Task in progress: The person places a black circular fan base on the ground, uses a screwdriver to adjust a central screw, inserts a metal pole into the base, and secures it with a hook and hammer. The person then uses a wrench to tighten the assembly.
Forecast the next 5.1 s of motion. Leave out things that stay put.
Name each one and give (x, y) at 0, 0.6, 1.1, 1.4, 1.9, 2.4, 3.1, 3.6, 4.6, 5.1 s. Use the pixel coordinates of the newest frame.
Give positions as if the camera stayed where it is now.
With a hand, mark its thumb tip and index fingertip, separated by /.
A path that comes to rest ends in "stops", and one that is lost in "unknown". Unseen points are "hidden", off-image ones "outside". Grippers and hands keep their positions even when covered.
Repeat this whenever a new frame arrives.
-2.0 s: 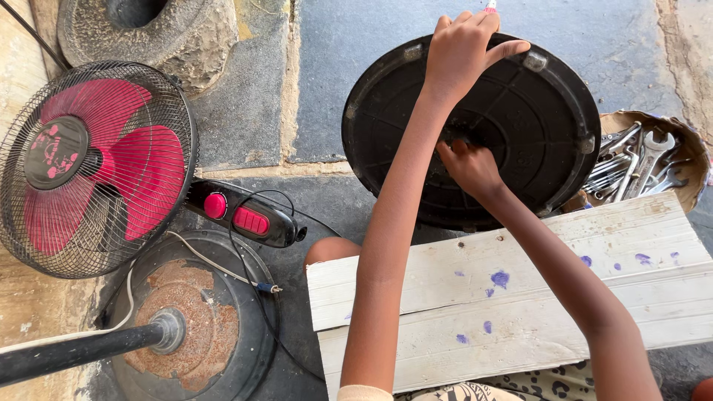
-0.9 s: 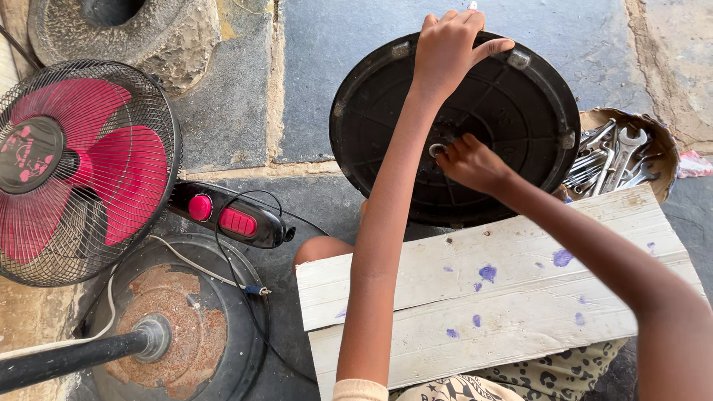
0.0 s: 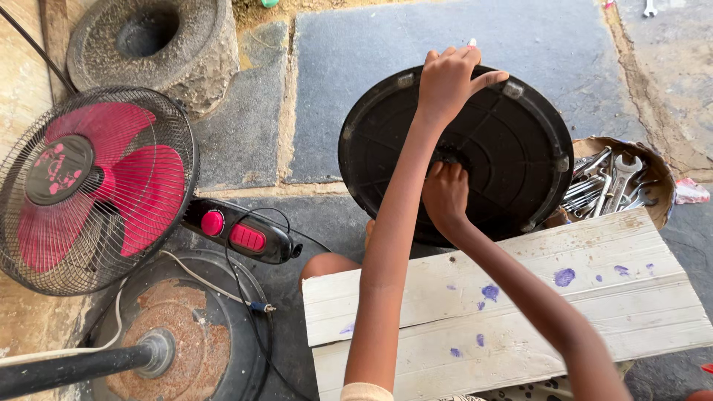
L-shaped metal hook bolt: (441, 174) (447, 179) (448, 177) (445, 174) (442, 176) (442, 177) (459, 177) (461, 179) (464, 181) (466, 182)
left hand: (505, 79)/(472, 60) (515, 82)/(475, 79) (518, 83)/(479, 77) (515, 83)/(475, 80) (512, 80)/(473, 77) (514, 79)/(478, 68) (465, 73)/(429, 81) (454, 75)/(420, 83) (471, 76)/(433, 82) (470, 78)/(432, 84)
right hand: (430, 175)/(442, 177) (452, 184)/(453, 191) (418, 192)/(419, 200) (421, 191)/(422, 179) (448, 165)/(452, 177) (430, 197)/(431, 192) (449, 172)/(424, 179) (447, 178)/(444, 197) (459, 168)/(437, 179) (454, 167)/(454, 185)

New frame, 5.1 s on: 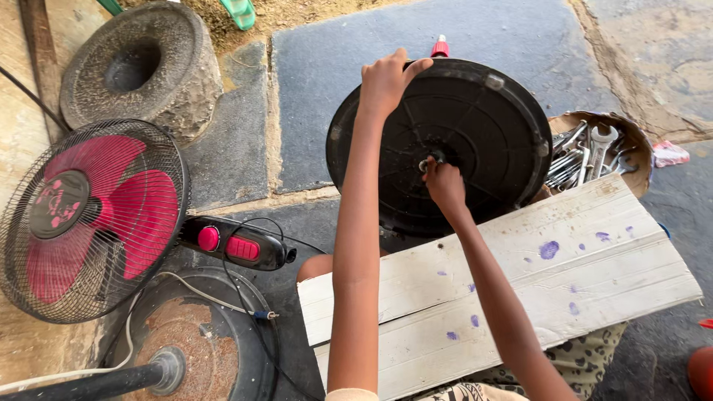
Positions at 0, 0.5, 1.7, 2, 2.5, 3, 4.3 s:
black round fan base with pole: (439, 148) (439, 148) (445, 153) (442, 175) (435, 157) (429, 147) (415, 133)
L-shaped metal hook bolt: (427, 165) (426, 169) (415, 152) stops
claw hammer with black grip: hidden hidden hidden hidden (483, 87) (483, 87) (512, 189)
left hand: (432, 71)/(398, 81) (431, 70)/(397, 80) (361, 116)/(343, 115) (363, 117)/(342, 115) (349, 131)/(330, 129) (350, 126)/(328, 124) (341, 114)/(320, 120)
right hand: (430, 158)/(433, 176) (421, 176)/(424, 196) (530, 134)/(545, 147) (534, 122)/(545, 135) (527, 147)/(539, 161) (516, 123)/(530, 139) (512, 183)/(526, 188)

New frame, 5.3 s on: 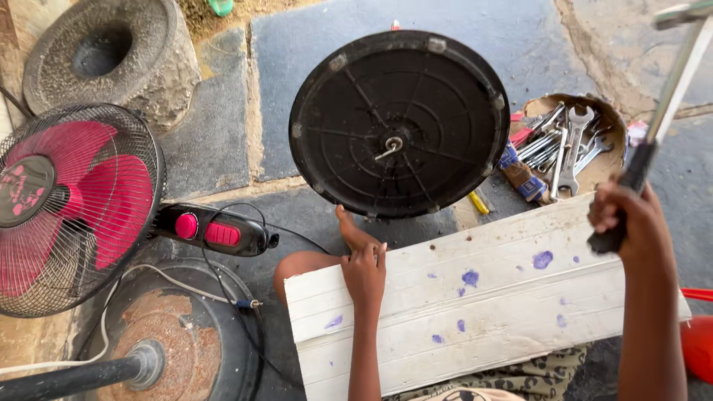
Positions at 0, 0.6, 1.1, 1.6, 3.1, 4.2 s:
claw hammer with black grip: (657, 128) (465, 241) (390, 242) (384, 237) (400, 255) (419, 250)
left hand: (384, 241)/(376, 249) (385, 241)/(378, 251) (384, 242)/(377, 249) (383, 247)/(377, 253) (389, 252)/(386, 258) (402, 218)/(407, 219)
right hand: (602, 188)/(615, 183) (461, 274)/(463, 275) (392, 276)/(393, 275) (398, 263)/(399, 265) (411, 257)/(414, 278) (432, 308)/(429, 252)

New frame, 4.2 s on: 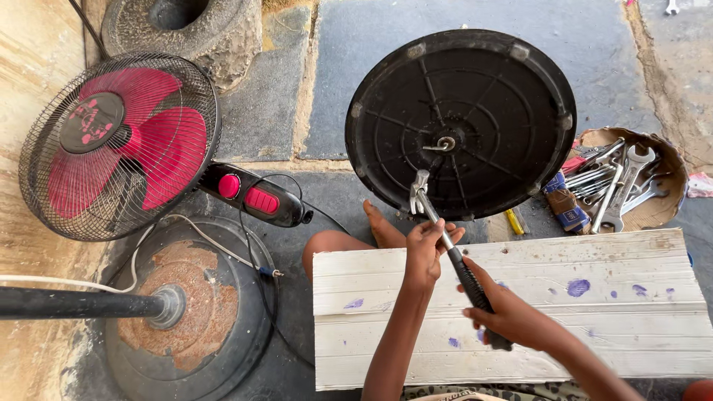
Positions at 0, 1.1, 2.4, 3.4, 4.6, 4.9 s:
claw hammer with black grip: (455, 254) (475, 213) (465, 210) (445, 231) (444, 236) (410, 241)
left hand: (439, 221)/(442, 224) (448, 191)/(451, 198) (443, 177)/(449, 187) (421, 210)/(419, 208) (425, 212)/(413, 208) (392, 232)/(380, 222)
right hand: (459, 313)/(463, 258) (506, 226)/(488, 204) (493, 230)/(476, 204) (472, 268)/(465, 242) (467, 275)/(468, 270) (440, 281)/(451, 268)

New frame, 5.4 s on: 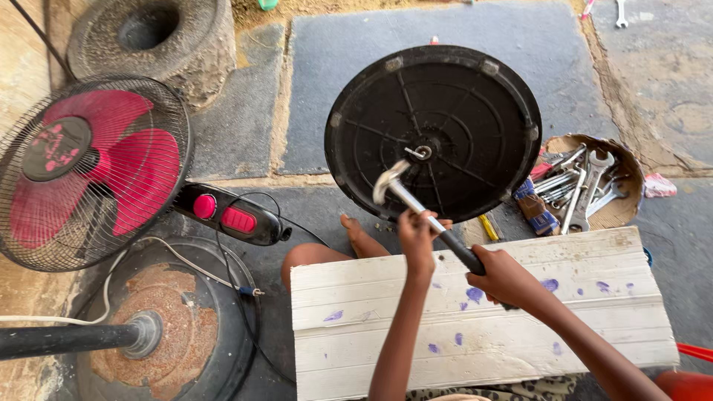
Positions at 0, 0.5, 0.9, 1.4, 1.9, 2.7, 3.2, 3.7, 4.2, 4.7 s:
claw hammer with black grip: (439, 229) (438, 236) (447, 231) (440, 231) (442, 228) (404, 237) (416, 231) (444, 221) (445, 229) (434, 224)
left hand: (424, 215)/(420, 210) (420, 219)/(416, 217) (429, 210)/(425, 209) (421, 209)/(419, 210) (426, 211)/(421, 212) (387, 218)/(382, 217) (401, 213)/(392, 217) (438, 194)/(432, 196) (438, 204)/(431, 207) (426, 201)/(417, 204)
right hand: (467, 278)/(472, 271) (463, 279)/(469, 272) (471, 271)/(473, 261) (463, 274)/(462, 256) (470, 271)/(466, 252) (443, 271)/(430, 243) (444, 268)/(433, 241) (447, 268)/(452, 239) (459, 274)/(460, 245) (447, 271)/(445, 245)

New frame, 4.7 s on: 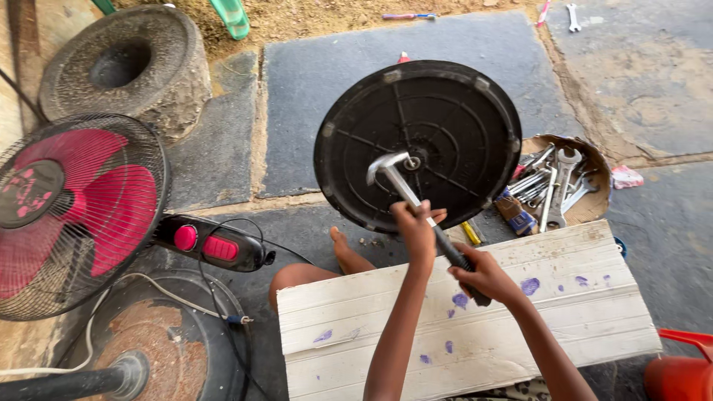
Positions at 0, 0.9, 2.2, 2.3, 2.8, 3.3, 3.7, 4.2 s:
claw hammer with black grip: (430, 225) (444, 228) (425, 218) (424, 217) (457, 216) (435, 207) (446, 241) (465, 231)
left hand: (419, 203)/(411, 206) (438, 205)/(434, 209) (416, 194)/(416, 200) (415, 196)/(412, 201) (448, 197)/(445, 201) (432, 196)/(434, 200) (439, 201)/(439, 207) (463, 195)/(461, 198)
right hand: (447, 271)/(443, 245) (461, 277)/(468, 254) (455, 276)/(456, 251) (451, 272)/(452, 248) (469, 274)/(471, 250) (449, 272)/(456, 250) (454, 280)/(450, 266) (465, 276)/(462, 268)

